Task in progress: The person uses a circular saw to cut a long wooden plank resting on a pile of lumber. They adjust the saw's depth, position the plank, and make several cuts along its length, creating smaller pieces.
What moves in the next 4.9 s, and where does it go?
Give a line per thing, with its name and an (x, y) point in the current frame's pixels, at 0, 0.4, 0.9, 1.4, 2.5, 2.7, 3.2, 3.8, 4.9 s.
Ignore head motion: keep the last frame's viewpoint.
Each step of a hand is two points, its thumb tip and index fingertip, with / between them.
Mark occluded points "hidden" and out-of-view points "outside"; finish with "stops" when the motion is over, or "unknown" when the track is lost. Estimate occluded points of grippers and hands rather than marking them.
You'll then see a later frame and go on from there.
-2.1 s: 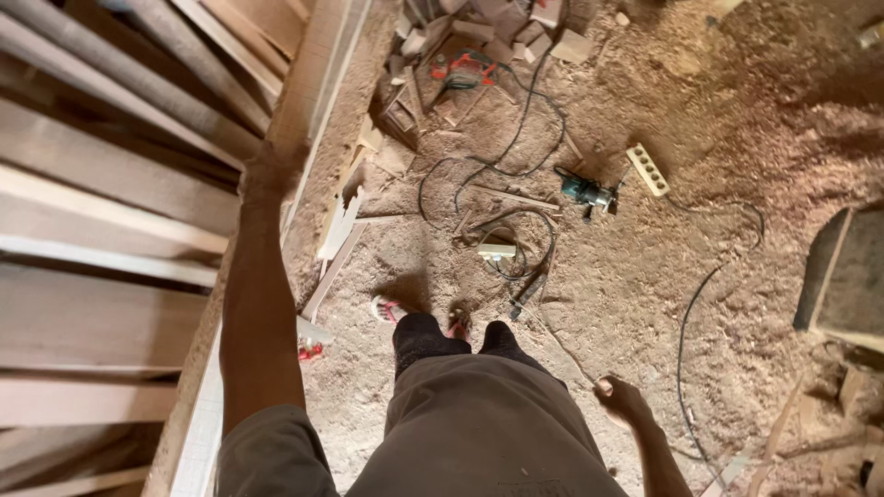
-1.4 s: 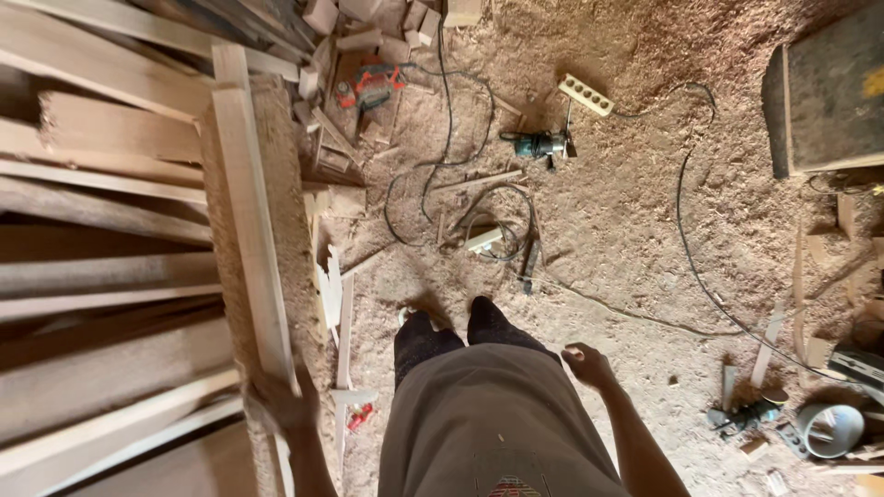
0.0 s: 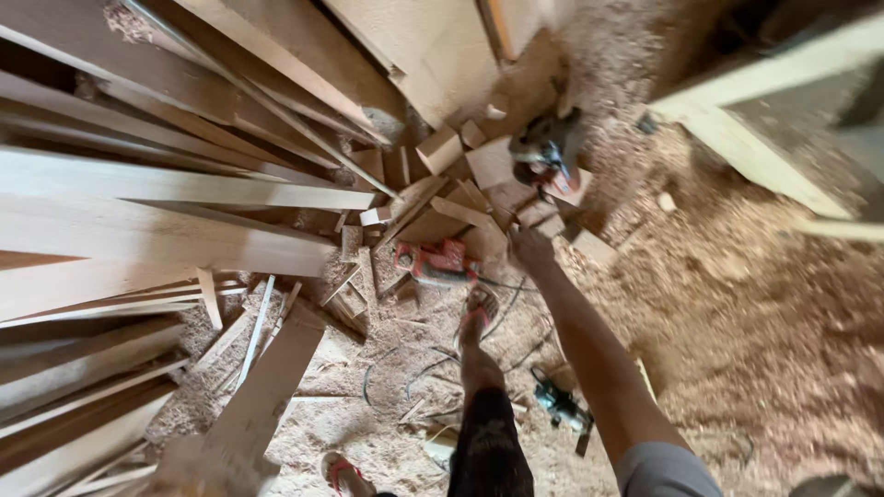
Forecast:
red and grey circular saw: (548, 146) (567, 132) (626, 299) (695, 453) (588, 453) (592, 452) (594, 443) outside outside
saw guide fence (wood strip with black rod): (566, 121) (574, 94) (609, 218) (656, 380) (474, 368) (488, 356) (524, 324) (590, 282) (792, 71)
right hand: (508, 235)/(509, 226) (533, 170)/(527, 151) (603, 340)/(588, 324) outside/(670, 447) outside outside outside outside outside

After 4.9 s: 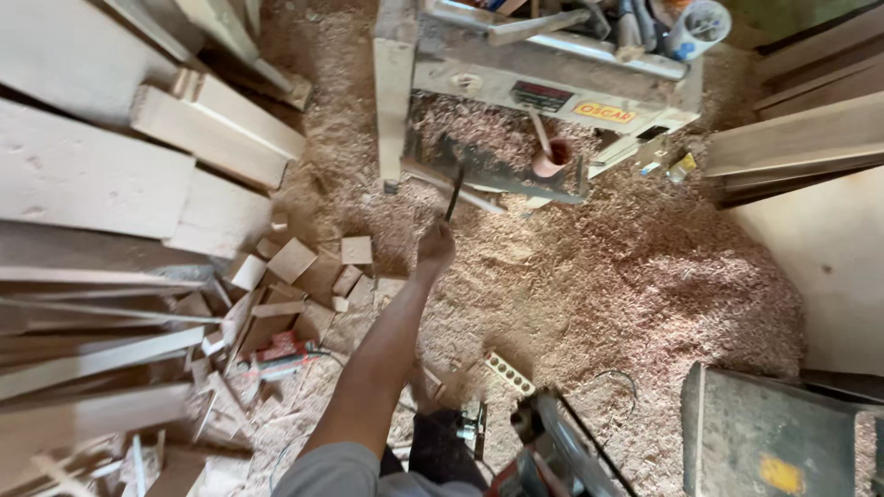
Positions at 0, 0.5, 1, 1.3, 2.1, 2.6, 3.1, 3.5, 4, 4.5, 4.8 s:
red and grey circular saw: (559, 456) (543, 458) (523, 462) outside outside outside outside outside outside outside outside
saw guide fence (wood strip with black rod): (456, 189) (452, 374) stops
left hand: (446, 226)/(445, 231) (443, 306)/(443, 300) outside outside outside outside outside outside outside outside outside

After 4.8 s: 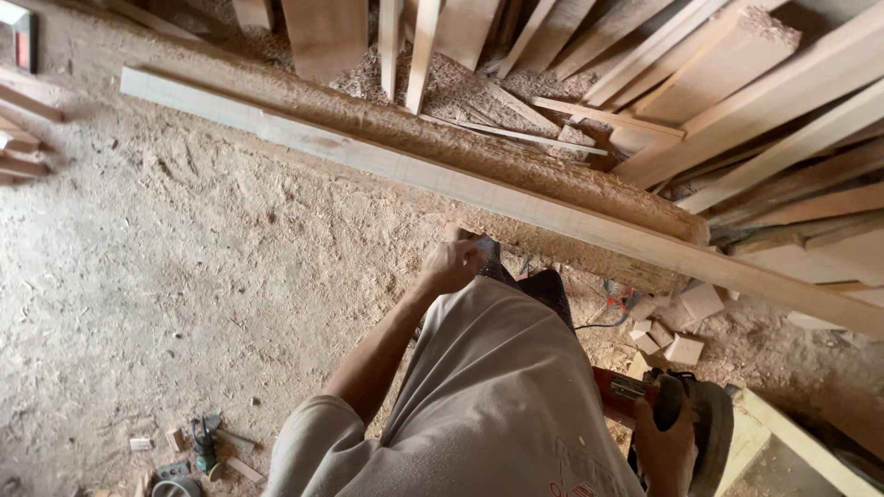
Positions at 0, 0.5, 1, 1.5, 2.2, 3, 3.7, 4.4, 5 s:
red and grey circular saw: (673, 414) (671, 416) (677, 414) (665, 426) (720, 481) outside outside outside outside
long pale wooden plank: (539, 210) (543, 210) (507, 198) (486, 51) (538, 229) (541, 256) (528, 249) (551, 242) (558, 236)
left hand: (481, 252)/(475, 261) (522, 178)/(489, 207) (480, 170)/(447, 173) (536, 85)/(492, 44) (569, 252)/(602, 220) (512, 279)/(513, 230) (501, 275)/(500, 232) (541, 272)/(539, 225) (537, 261)/(538, 221)
right hand: (640, 403)/(684, 395) (634, 403)/(679, 396) (654, 405)/(681, 403) (639, 411)/(678, 409) (691, 450)/(728, 444) outside/(729, 495) outside outside outside

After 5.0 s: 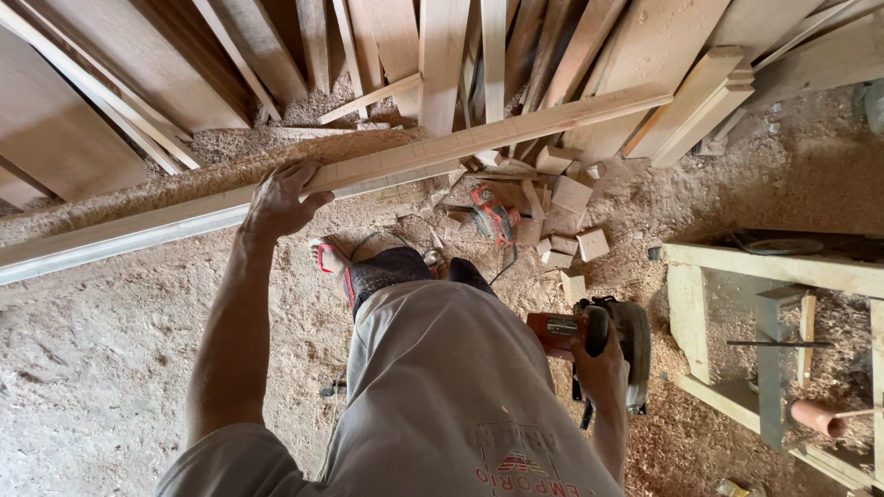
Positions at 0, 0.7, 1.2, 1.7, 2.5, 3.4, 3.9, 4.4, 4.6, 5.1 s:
red and grey circular saw: (601, 341) (600, 340) (602, 337) (602, 334) (601, 334) (594, 332) (593, 335) (592, 334) (587, 334) (582, 339)
right hand: (574, 340)/(608, 316) (576, 344)/(605, 315) (573, 335)/(602, 311) (571, 336)/(603, 308) (569, 336)/(602, 309) (563, 340)/(593, 308) (562, 344)/(592, 310) (561, 343)/(593, 310) (559, 346)/(590, 310) (555, 354)/(588, 316)

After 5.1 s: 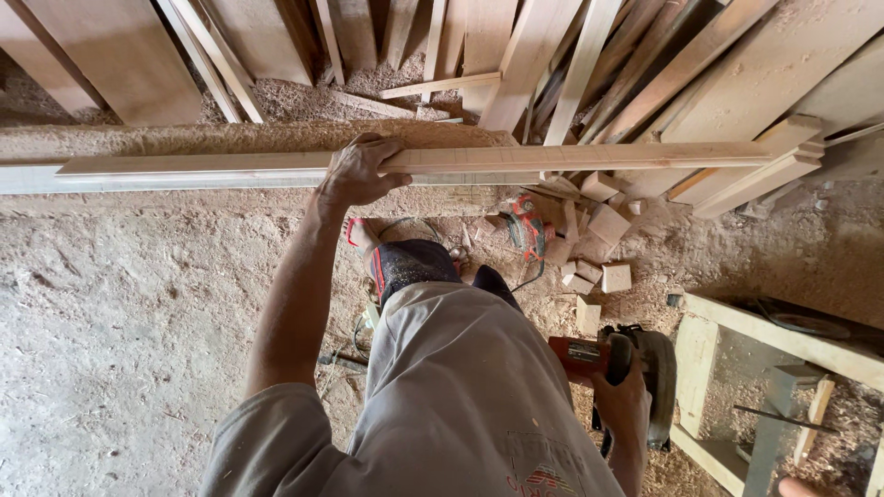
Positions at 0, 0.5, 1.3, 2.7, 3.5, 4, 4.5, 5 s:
red and grey circular saw: (626, 370) (625, 371) (644, 343) (542, 169) (245, 164) (262, 166) (297, 139) (272, 138)
long pale wooden plank: (412, 162) (411, 159) (412, 154) (375, 133) (363, 129) (426, 107) stops
left hand: (410, 184)/(399, 144) (409, 186)/(399, 143) (384, 163)/(372, 134) (275, 163)/(264, 150) (207, 125)/(202, 117) (274, 116)/(267, 100) unknown
right hand: (596, 379)/(635, 347) (595, 380)/(632, 350) (615, 355)/(648, 325) (547, 234)/(558, 182) (280, 222)/(215, 185) (272, 219)/(230, 194) (268, 173)/(274, 163) (286, 171)/(306, 123)

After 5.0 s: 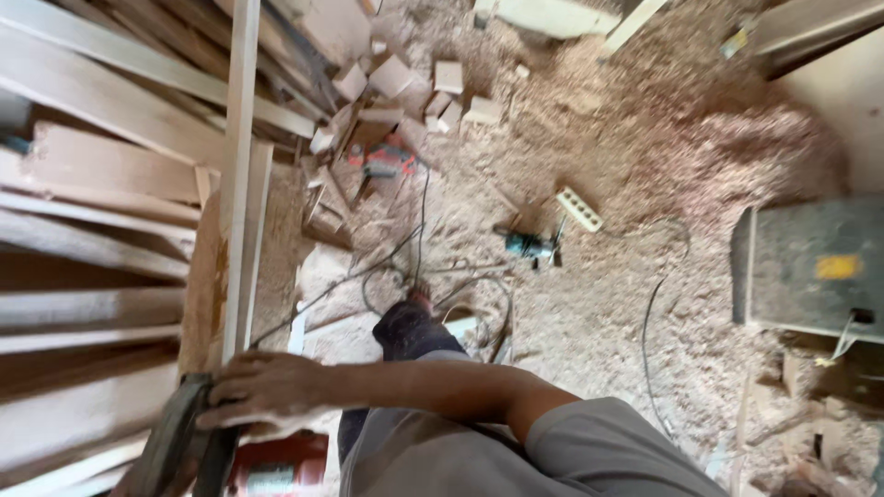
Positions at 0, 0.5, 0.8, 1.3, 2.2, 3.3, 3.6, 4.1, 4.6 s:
red and grey circular saw: (214, 449) (201, 428) (197, 440) (213, 445) (203, 469) outside outside (158, 496) (145, 494)
metal T-handle socket wrench: hidden hidden (267, 397) (278, 413) (276, 316) (177, 376) (203, 367) (157, 379) (178, 359)
left hand: (179, 449)/(144, 452) (167, 447)/(153, 425) (160, 459)/(147, 438) (173, 464)/(158, 443) (182, 492)/(154, 468) outside/(153, 463) outside/(163, 474) outside/(143, 473) outside/(139, 470)
right hand: (244, 447)/(191, 426) (378, 311)/(379, 308) (325, 380)/(328, 379) (275, 399)/(275, 390) (298, 316)/(283, 314) (226, 369)/(224, 374) (239, 317)/(234, 363) (213, 367)/(194, 367) (216, 359)/(231, 365)

